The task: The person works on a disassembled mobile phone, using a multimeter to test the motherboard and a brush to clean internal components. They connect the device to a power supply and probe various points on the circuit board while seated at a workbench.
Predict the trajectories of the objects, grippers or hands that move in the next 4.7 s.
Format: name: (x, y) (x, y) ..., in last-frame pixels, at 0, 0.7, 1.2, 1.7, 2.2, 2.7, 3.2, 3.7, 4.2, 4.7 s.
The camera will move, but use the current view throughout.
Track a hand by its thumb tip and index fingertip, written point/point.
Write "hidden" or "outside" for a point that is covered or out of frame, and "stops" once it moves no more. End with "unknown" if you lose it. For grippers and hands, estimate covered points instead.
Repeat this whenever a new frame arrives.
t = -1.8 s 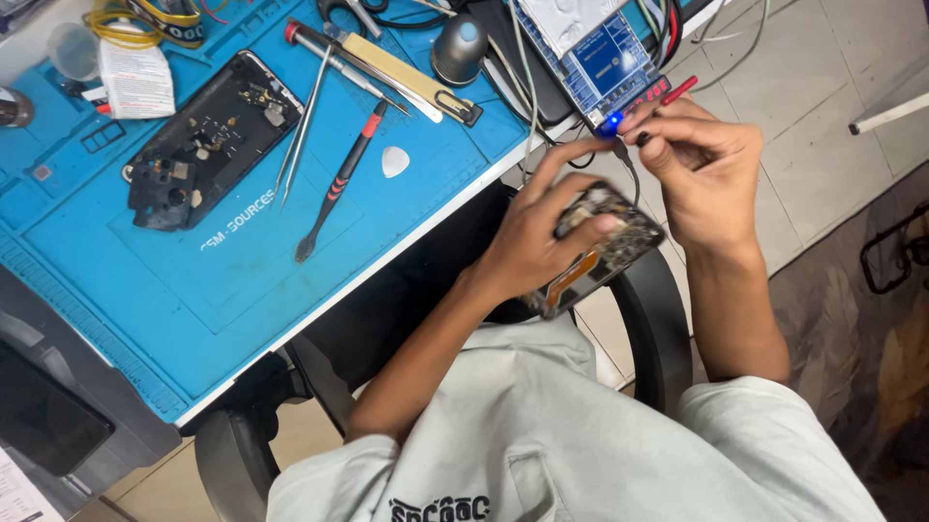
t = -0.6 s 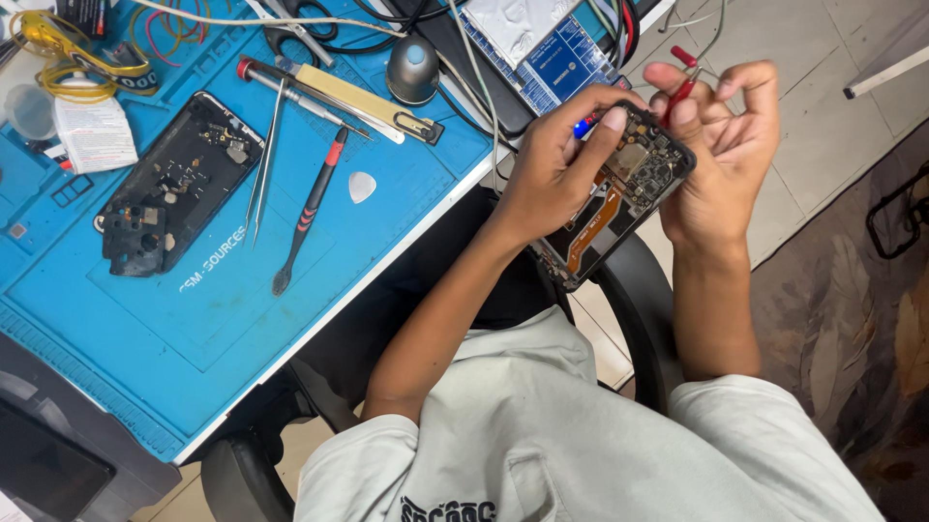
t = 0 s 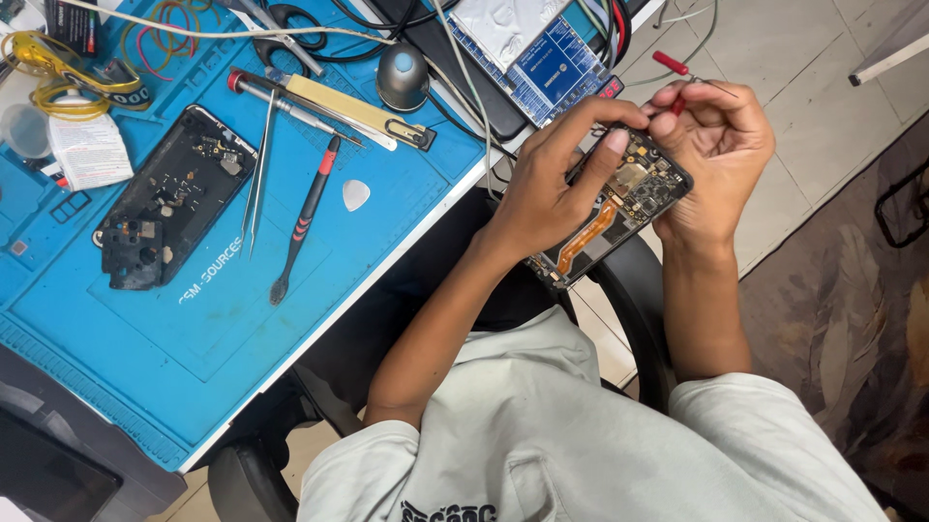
opened phone with exposed motherboard: (610, 206) (628, 179) (607, 202) (587, 210) (583, 213) (584, 214) (589, 209) (559, 218) (456, 251) (398, 257)
red and black test probe leads: (676, 87) (684, 83) (697, 88) (693, 95) (695, 98) (703, 95) (685, 95) (684, 121) (576, 172) hidden
left hand: (620, 138)/(633, 125) (652, 134)/(639, 108) (653, 142)/(643, 119) (647, 149)/(650, 123) (652, 148)/(652, 125) (653, 149)/(647, 131) (656, 144)/(633, 124) (606, 177)/(601, 115) (384, 163)/(431, 161) (333, 222)/(331, 178)
right hand: (664, 108)/(693, 86) (692, 91)/(708, 72) (710, 92)/(713, 76) (707, 97)/(709, 86) (703, 103)/(711, 94) (724, 100)/(728, 87) (681, 106)/(695, 103) (686, 133)/(738, 119) (601, 176)/(575, 133) (588, 214)/(576, 179)

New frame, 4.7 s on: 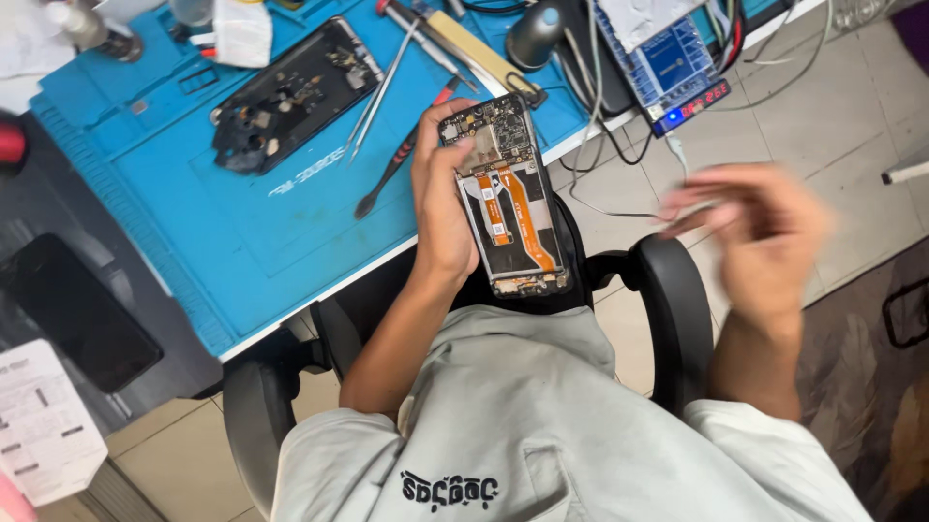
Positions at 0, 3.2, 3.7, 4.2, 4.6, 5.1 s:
opened phone with exposed motherboard: (507, 199) (179, 278) (268, 224) (274, 176) (258, 197) (207, 190)
left hand: (464, 144)/(473, 106) (195, 258)/(106, 239) (257, 210)/(172, 149) (251, 172)/(216, 129) (227, 181)/(201, 140) (152, 184)/(154, 128)

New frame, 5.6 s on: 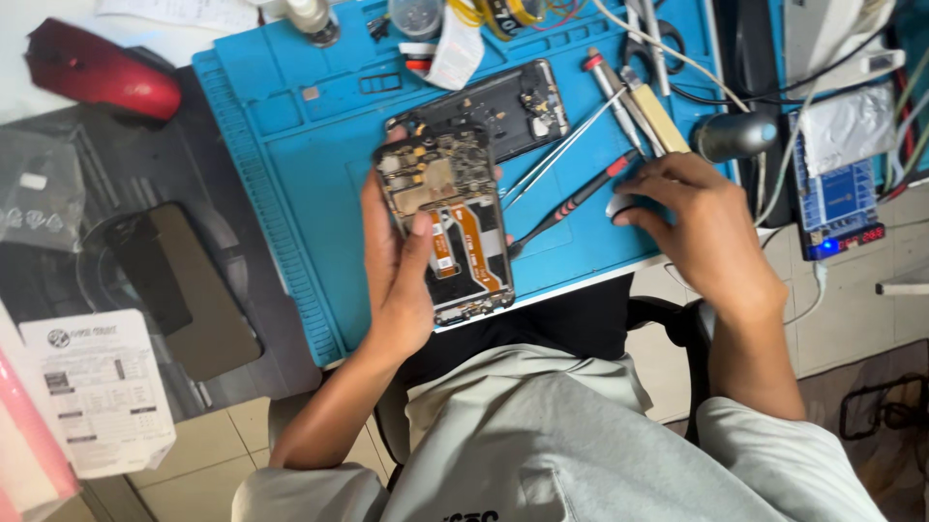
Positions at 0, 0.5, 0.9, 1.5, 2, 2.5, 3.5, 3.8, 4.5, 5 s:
opened phone with exposed motherboard: (447, 229) (482, 230) (490, 235) (501, 235) (490, 231) (499, 245) (504, 242) (501, 241) (509, 239) (499, 231)
small silver opening pick: (615, 207) (623, 200) (609, 205) (540, 192) (522, 188) (542, 185) hidden hidden hidden hidden
left hand: (425, 212)/(400, 133) (462, 241)/(436, 166) (469, 252)/(448, 174) (486, 264)/(466, 188) (480, 257)/(451, 186) (472, 251)/(457, 178) (490, 249)/(476, 182) (487, 245)/(468, 176) (495, 250)/(470, 186) (489, 241)/(454, 179)
right hand: (622, 221)/(623, 192) (630, 206)/(643, 181) (626, 194)/(649, 180) (535, 194)/(544, 202) (524, 202)/(523, 204) (534, 184)/(563, 173) (522, 204)/(525, 171) (531, 201)/(527, 178) (584, 154)/(588, 129) (582, 164)/(579, 160)

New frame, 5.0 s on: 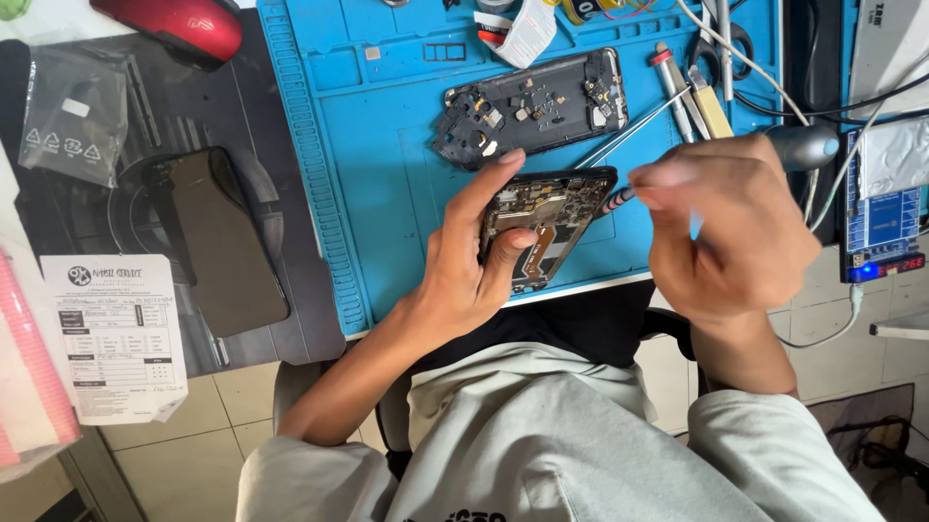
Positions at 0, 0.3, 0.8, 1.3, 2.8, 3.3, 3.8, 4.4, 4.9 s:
opened phone with exposed motherboard: (543, 225) (550, 224) (550, 222) (546, 200) (546, 202) (557, 209) (563, 211) stops
small silver opening pick: hidden (619, 188) (622, 184) hidden (612, 264) (614, 276) (620, 275) stops
left hand: (530, 233)/(505, 166) (537, 238)/(515, 175) (537, 235)/(516, 176) (518, 211)/(529, 184) (565, 296)/(530, 178) (569, 300)/(543, 197) (570, 292)/(541, 205) (571, 296)/(549, 199) (570, 299)/(551, 203)
right hand: (645, 166)/(650, 162) (630, 169)/(650, 171) (613, 185)/(636, 158) (606, 183)/(610, 164) (572, 265)/(588, 261) (572, 265)/(583, 269) (578, 269)/(586, 266) stops

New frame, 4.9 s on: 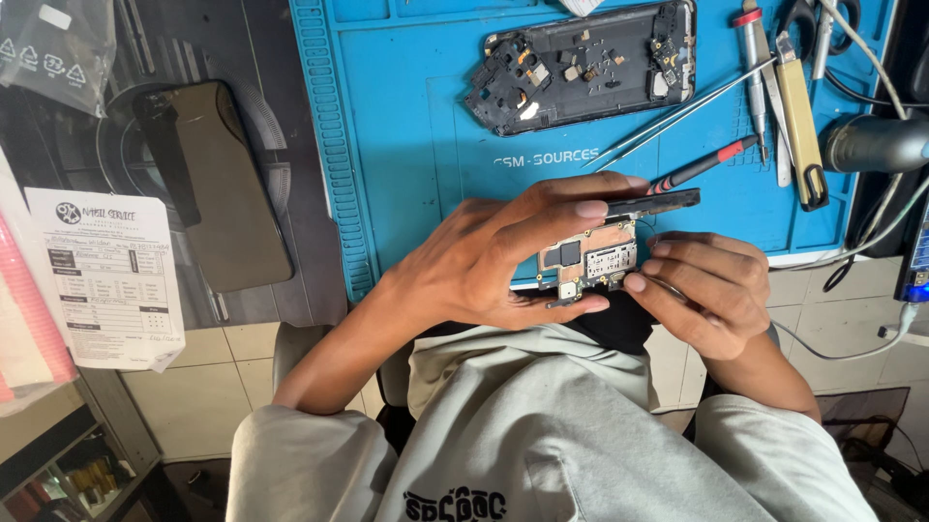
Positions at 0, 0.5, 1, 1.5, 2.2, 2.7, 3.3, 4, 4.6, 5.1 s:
opened phone with exposed motherboard: (615, 215) (616, 210) (588, 206) (555, 191) (555, 193) (561, 184) (560, 186) (553, 193) (545, 203) (550, 203)
small silver opening pick: (666, 287) (670, 285) (679, 261) (653, 216) (664, 144) (668, 125) (665, 132) (661, 128) (650, 127) (653, 120)
left hand: (601, 305)/(602, 204) (608, 310)/(601, 199) (603, 303)/(572, 173) (573, 240)/(502, 124) (540, 194)/(502, 114) (563, 186)/(545, 151) (565, 187)/(553, 154) (565, 190)/(546, 142) (558, 186)/(531, 124) (539, 176)/(532, 129)
right hand: (620, 274)/(629, 275) (620, 277)/(639, 274) (615, 248)/(644, 256) (592, 230)/(624, 219) (616, 168)/(642, 156) (627, 158)/(647, 144) (628, 166)/(647, 148) (624, 162)/(643, 152) (611, 153)/(634, 138) (621, 145)/(633, 136)

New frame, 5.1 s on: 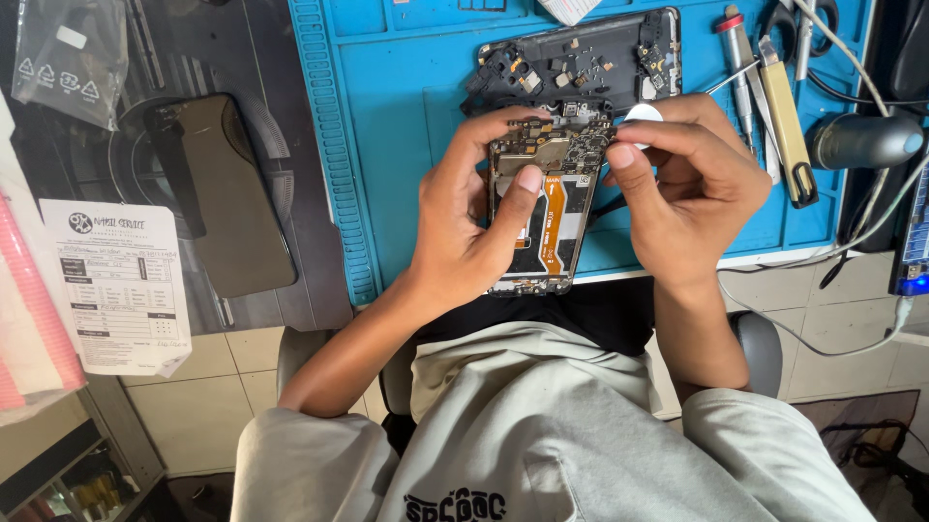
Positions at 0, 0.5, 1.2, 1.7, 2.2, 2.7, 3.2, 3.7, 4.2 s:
opened phone with exposed motherboard: (546, 200) (542, 198) (535, 207) (533, 200) (527, 195) (536, 205) (510, 200) (502, 191) (541, 211)
small silver opening pick: (642, 119) (648, 113) (652, 152) (617, 141) (673, 137) (736, 133) hidden hidden hidden
left hand: (534, 174)/(526, 130) (530, 171)/(522, 128) (524, 166)/(510, 118) (527, 171)/(509, 122) (523, 171)/(497, 121) (525, 173)/(508, 125) (480, 171)/(453, 128) (487, 184)/(462, 128) (532, 202)/(523, 149)
right hand: (613, 144)/(623, 135) (627, 134)/(628, 128) (604, 170)/(635, 147) (576, 156)/(586, 153) (567, 149)/(580, 138) (712, 117)/(704, 123) (549, 196)/(535, 149) (586, 178)/(598, 136) (597, 166)/(625, 119)

